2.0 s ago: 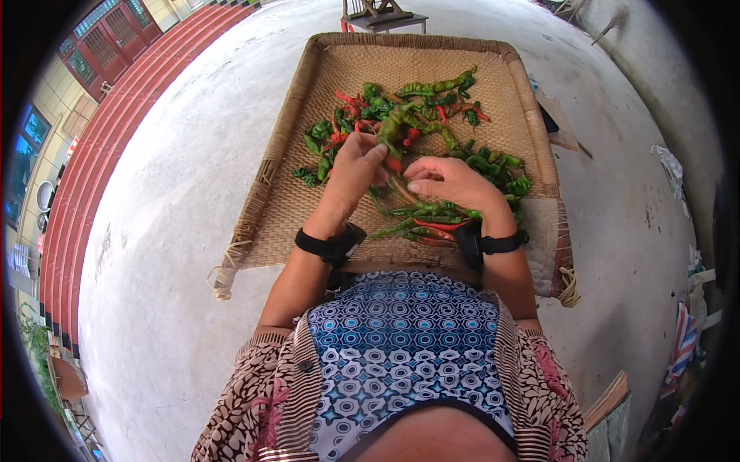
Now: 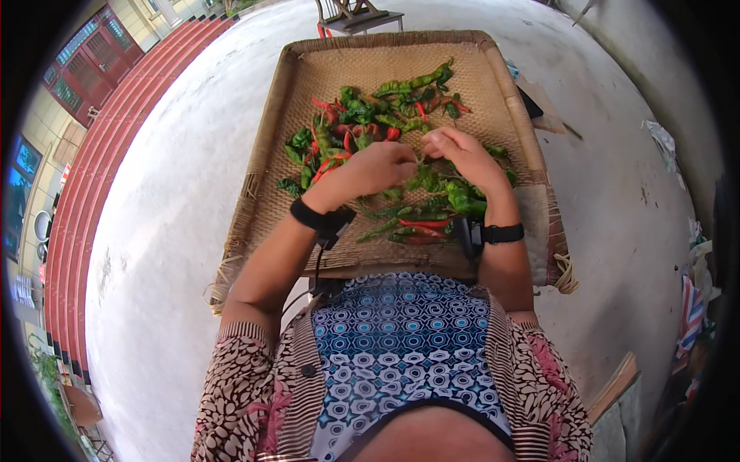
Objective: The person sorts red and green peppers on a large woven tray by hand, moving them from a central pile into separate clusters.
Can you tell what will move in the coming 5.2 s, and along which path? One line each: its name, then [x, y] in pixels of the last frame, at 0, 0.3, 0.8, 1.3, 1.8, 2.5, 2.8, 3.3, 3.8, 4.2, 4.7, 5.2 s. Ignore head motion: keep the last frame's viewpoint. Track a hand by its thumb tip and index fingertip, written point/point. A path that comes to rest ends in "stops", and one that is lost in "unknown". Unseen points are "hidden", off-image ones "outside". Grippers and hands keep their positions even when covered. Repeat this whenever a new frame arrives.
long curved light green pepper: [425, 176] [422, 136] [425, 131] hidden hidden hidden hidden hidden hidden hidden hidden hidden
short green pepper: hidden hidden hidden [414, 163] [435, 150] hidden hidden hidden hidden hidden hidden hidden
small light green pepper: hidden hidden hidden hidden hidden hidden hidden [485, 155] [489, 159] [475, 129] [460, 135] hidden
left hand: [413, 172]/[407, 172] [383, 111]/[394, 129] [407, 191]/[409, 168] [399, 175]/[401, 157] [425, 157]/[431, 131] [410, 93]/[406, 68] [456, 149]/[462, 134] [457, 110]/[454, 101] [480, 174]/[476, 156] [474, 148]/[469, 137] [453, 150]/[454, 137] [445, 139]/[444, 121]
right hand: [435, 136]/[430, 135] [422, 165]/[411, 159] [454, 124]/[448, 116] [425, 147]/[420, 148] [480, 116]/[478, 111] [492, 116]/[490, 109] [500, 115]/[500, 109] [518, 117]/[518, 112] [534, 122]/[536, 116] [509, 116]/[508, 113] [482, 111]/[477, 115] [474, 118]/[469, 117]

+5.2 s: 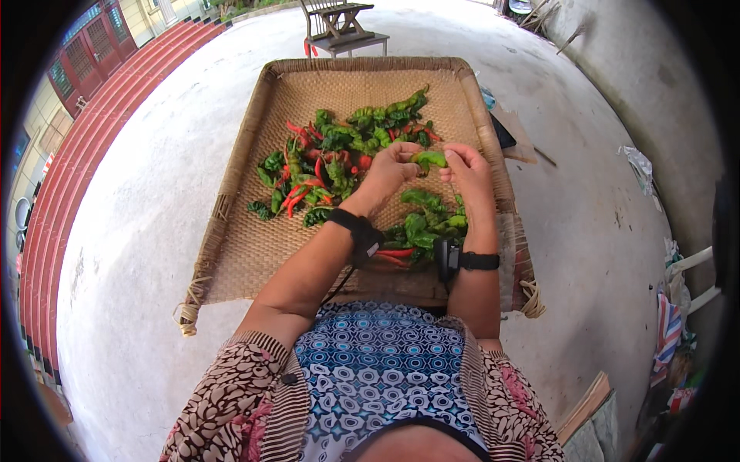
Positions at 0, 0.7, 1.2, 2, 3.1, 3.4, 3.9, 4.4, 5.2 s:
plump green pepper: hidden [424, 187] [429, 162] hidden hidden hidden hidden hidden hidden
crinkled green pepper: hidden hidden hidden hidden hidden [462, 212] [462, 213] [427, 190] hidden
left hand: [418, 169]/[419, 151] [409, 199]/[410, 185] [422, 183]/[417, 171] [431, 210]/[427, 207] [436, 176]/[430, 168] [435, 178]/[433, 163] [428, 226]/[427, 214] [422, 178]/[418, 193] [420, 197]/[423, 197]
right hand: [448, 149]/[443, 147] [459, 155]/[461, 153] [457, 155]/[455, 156] [455, 192]/[457, 188] [440, 161]/[436, 161] [453, 155]/[453, 152] [473, 216]/[476, 208] [445, 191]/[445, 180] [473, 206]/[471, 195]

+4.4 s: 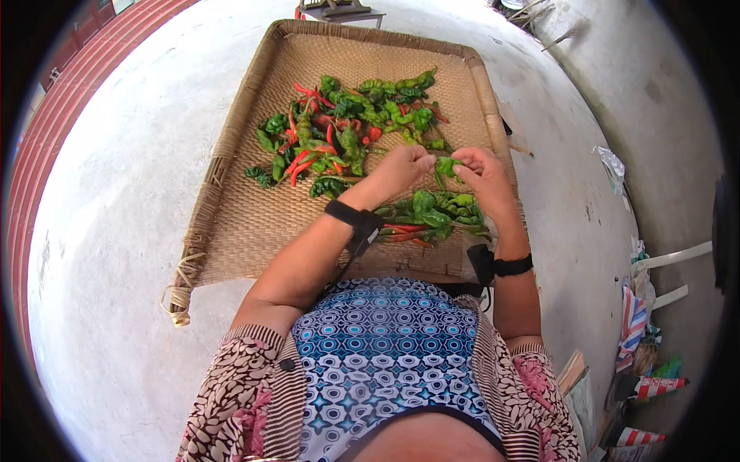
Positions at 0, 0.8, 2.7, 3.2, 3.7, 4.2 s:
tapered green pepper: hidden hidden [459, 153] [465, 133] hidden hidden
large wrinkled green pepper: [424, 206] [424, 206] [422, 195] [416, 167] [420, 118] hidden
curled green pepper: hidden hidden [465, 218] [465, 218] [465, 218] [443, 190]
left hand: [435, 155]/[428, 170] [432, 174]/[431, 174] [427, 168]/[431, 175] [401, 139]/[409, 149] [425, 202]/[427, 198] [428, 183]/[428, 186]
right hand: [456, 170]/[456, 160] [481, 187]/[478, 177] [475, 139]/[469, 133] [423, 177]/[427, 156] [452, 139]/[448, 134] [444, 195]/[438, 185]

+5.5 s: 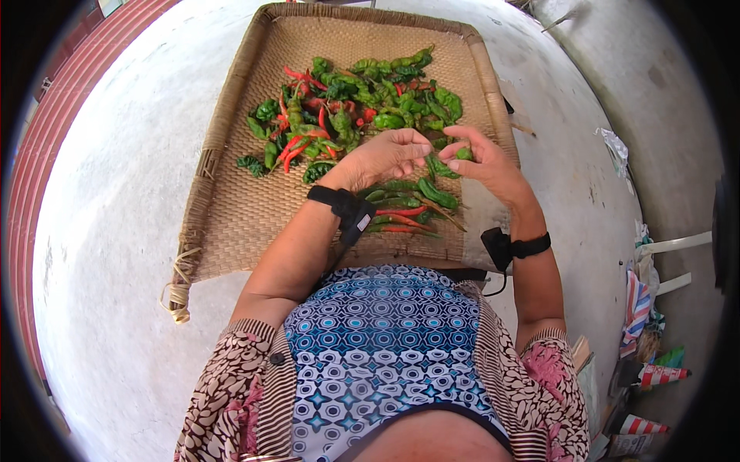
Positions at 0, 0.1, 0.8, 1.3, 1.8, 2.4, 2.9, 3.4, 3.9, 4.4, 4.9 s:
wrinkled dark green pepper: [442, 164] [441, 164] [431, 86] hidden hidden hidden hidden hidden hidden hidden hidden
smooth green pepper: [437, 194] [437, 194] [437, 194] [435, 164] [440, 126] [445, 97] [445, 97] [445, 97] hidden hidden hidden
slender green chili: hidden hidden [409, 185] [409, 185] [409, 185] [401, 178] [424, 144] [429, 143] hidden hidden hidden
thin brownish green chili: [441, 211] [441, 211] [441, 211] [441, 211] [441, 211] [441, 211] [441, 211] [439, 209] [420, 175] [435, 98] hidden
left hand: [428, 149]/[430, 150] [426, 148]/[425, 151] [385, 96]/[390, 95] [404, 130]/[407, 125] [428, 160]/[427, 162] [408, 142]/[406, 138] [408, 143]/[408, 150] [409, 144]/[411, 143] [417, 171]/[414, 176] [400, 127]/[403, 125] [395, 130]/[398, 128]
right hand: [452, 160]/[447, 136] [448, 157]/[443, 139] [455, 104]/[446, 106] [446, 185]/[446, 173] [443, 127]/[440, 129] [420, 183]/[421, 173] [444, 155]/[442, 145] [427, 194]/[433, 190] [427, 183]/[426, 173] [434, 157]/[431, 146] [445, 169]/[444, 160]

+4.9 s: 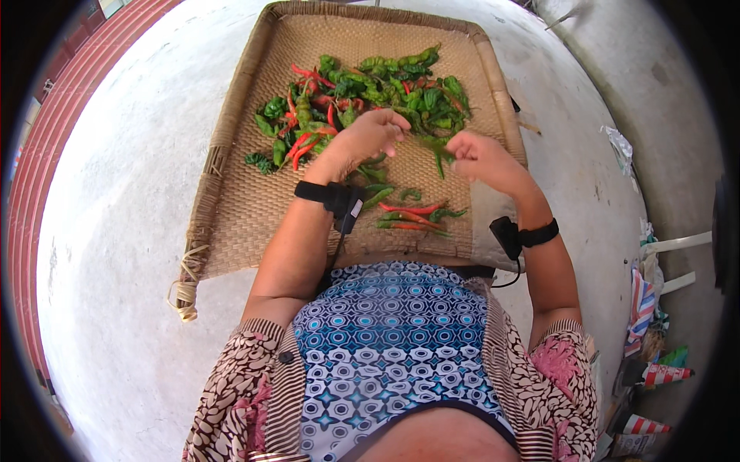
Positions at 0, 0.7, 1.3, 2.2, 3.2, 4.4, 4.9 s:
left hand: [403, 128]/[406, 127] [411, 150]/[407, 147] [405, 168]/[403, 174] [375, 186]/[375, 173] [396, 119]/[397, 117] [376, 105]/[376, 96] [373, 88]/[375, 83]
right hand: [453, 167]/[452, 158] [432, 121]/[431, 126] [426, 167]/[429, 157] [395, 199]/[394, 187] [403, 146]/[405, 137] [425, 155]/[424, 147] [391, 203]/[390, 192]

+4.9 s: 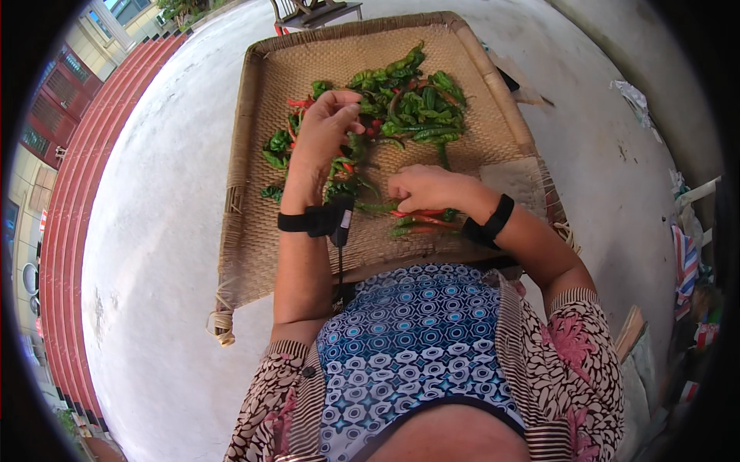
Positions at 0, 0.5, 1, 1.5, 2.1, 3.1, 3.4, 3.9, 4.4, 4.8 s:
long red chili pepper: [423, 213] [423, 213] [423, 213] [423, 213] [423, 213] [419, 208] [423, 195] [415, 158] [398, 118] [398, 118]
long green chili: [379, 207] [414, 107] [393, 106] hidden hidden hidden hidden hidden hidden hidden
thin red-green chili: [428, 221] [428, 221] [414, 215] [409, 203] [422, 124] hidden hidden hidden hidden hidden
thin orange-red chili: [421, 230] [421, 230] [421, 230] [421, 230] [421, 230] [421, 230] [421, 230] [421, 230] [421, 230] [416, 167]
small curved dark green chili: [460, 210] [460, 210] [460, 210] [460, 210] [460, 210] [460, 210] [460, 210] [460, 210] [458, 213] [439, 159]
left hand: [357, 105]/[359, 99] [367, 183]/[372, 176] [368, 189]/[363, 177] [381, 213]/[387, 218] [399, 220]/[400, 213] [399, 165]/[400, 150] [406, 197]/[409, 197] [388, 173]/[396, 175] [395, 178]/[395, 170] [392, 184]/[388, 170]
right hand: [405, 209]/[402, 199] [424, 137]/[426, 126] [424, 230]/[418, 212] [423, 202]/[418, 196] [431, 154]/[429, 146] [423, 211]/[436, 207] [428, 198]/[429, 193] [435, 155]/[436, 148] [462, 218]/[455, 210] [447, 169]/[436, 155]

